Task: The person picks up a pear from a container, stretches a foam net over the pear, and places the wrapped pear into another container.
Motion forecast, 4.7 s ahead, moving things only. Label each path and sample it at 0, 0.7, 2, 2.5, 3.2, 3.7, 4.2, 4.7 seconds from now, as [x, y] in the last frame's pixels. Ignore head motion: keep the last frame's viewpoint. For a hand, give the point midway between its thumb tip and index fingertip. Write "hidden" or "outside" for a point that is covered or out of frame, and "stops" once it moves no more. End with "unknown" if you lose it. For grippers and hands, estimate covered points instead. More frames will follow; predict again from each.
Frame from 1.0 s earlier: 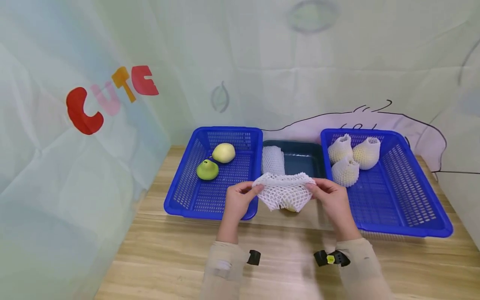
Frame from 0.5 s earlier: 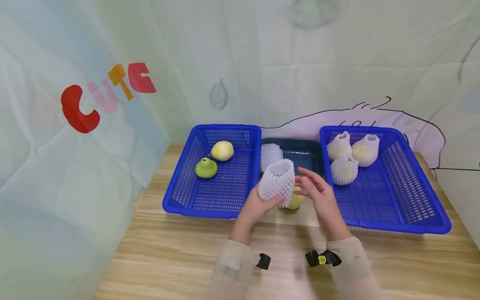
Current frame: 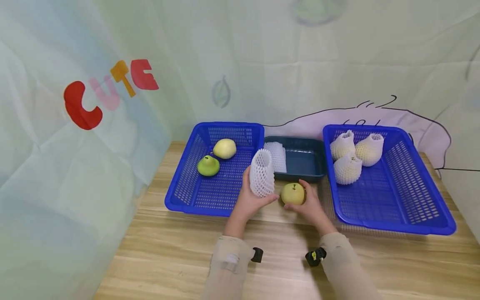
white foam net sleeve: [262, 173] [267, 177] [272, 181] [291, 189] [277, 181] [287, 176] [281, 207] [290, 207]
yellow pear: [293, 194] [304, 160] [294, 162] [296, 171] [294, 179] [292, 192] [287, 184] [288, 183]
left hand: [257, 179] [260, 183] [264, 184] [265, 174] [266, 175] [276, 183] [279, 188] [276, 182]
right hand: [284, 191] [296, 160] [290, 157] [291, 167] [286, 176] [279, 190] unknown

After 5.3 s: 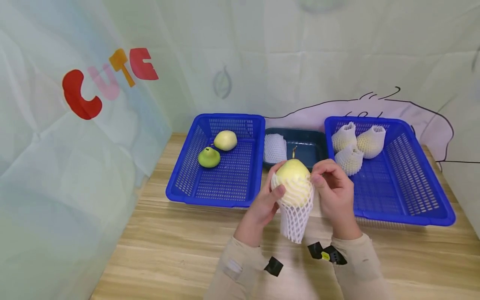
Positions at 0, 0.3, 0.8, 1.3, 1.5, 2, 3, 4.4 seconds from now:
white foam net sleeve: [295, 207] [295, 210] [292, 220] [288, 220] [292, 217] [307, 197] [301, 200] [301, 185]
yellow pear: [293, 182] [295, 193] [293, 204] [290, 213] [292, 210] [306, 195] [299, 201] [298, 187]
left hand: [275, 171] [271, 173] [268, 181] [266, 174] [259, 174] [286, 177] [286, 193] [276, 179]
right hand: [303, 175] [305, 171] [302, 177] [294, 179] [298, 174] [322, 173] [327, 167] [306, 175]

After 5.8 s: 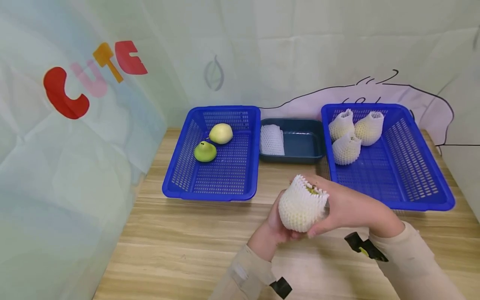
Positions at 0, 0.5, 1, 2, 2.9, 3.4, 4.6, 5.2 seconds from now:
white foam net sleeve: [302, 205] [304, 203] [325, 163] [375, 149] [373, 149] [372, 152] stops
yellow pear: [301, 206] [304, 204] [325, 164] [374, 150] [372, 150] [371, 153] stops
left hand: [291, 198] [292, 201] [271, 173] [246, 179] [246, 179] [247, 180] [246, 180] [246, 175]
right hand: [291, 205] [293, 203] [315, 161] [367, 146] [363, 148] [363, 150] [361, 121] [317, 158]

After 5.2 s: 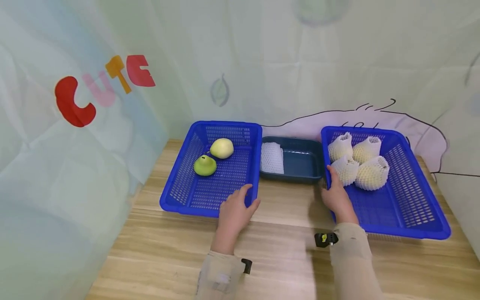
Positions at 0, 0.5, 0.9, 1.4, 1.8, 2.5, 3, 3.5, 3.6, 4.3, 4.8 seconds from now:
yellow pear: [222, 148] [222, 148] [225, 146] [226, 148] [226, 149] [234, 149] [235, 150] [235, 171] [235, 171] [232, 162] [237, 168]
left hand: [246, 189] [219, 128] [220, 143] [216, 144] [215, 143] [227, 148] [229, 149] [230, 166] [230, 167] [225, 158] [229, 163]

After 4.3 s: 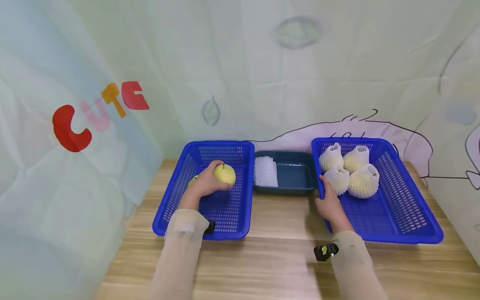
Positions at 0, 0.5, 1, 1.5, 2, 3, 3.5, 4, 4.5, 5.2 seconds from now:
yellow pear: [224, 176] [229, 182] [245, 182] [266, 184] [276, 187] [282, 195] [285, 201] [286, 205] [287, 208] [286, 210]
left hand: [219, 173] [222, 177] [237, 180] [258, 182] [267, 185] [273, 192] [276, 198] [277, 203] [278, 206] [277, 198]

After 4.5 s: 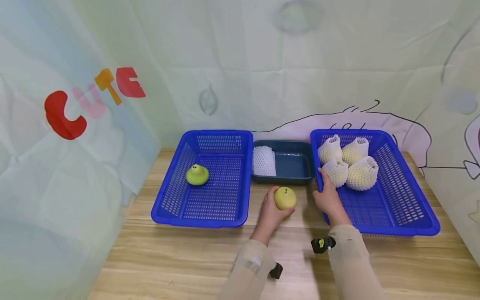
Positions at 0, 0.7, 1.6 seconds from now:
left hand: [276, 197] [276, 189] [240, 192]
right hand: [309, 179] [308, 179] [270, 121]

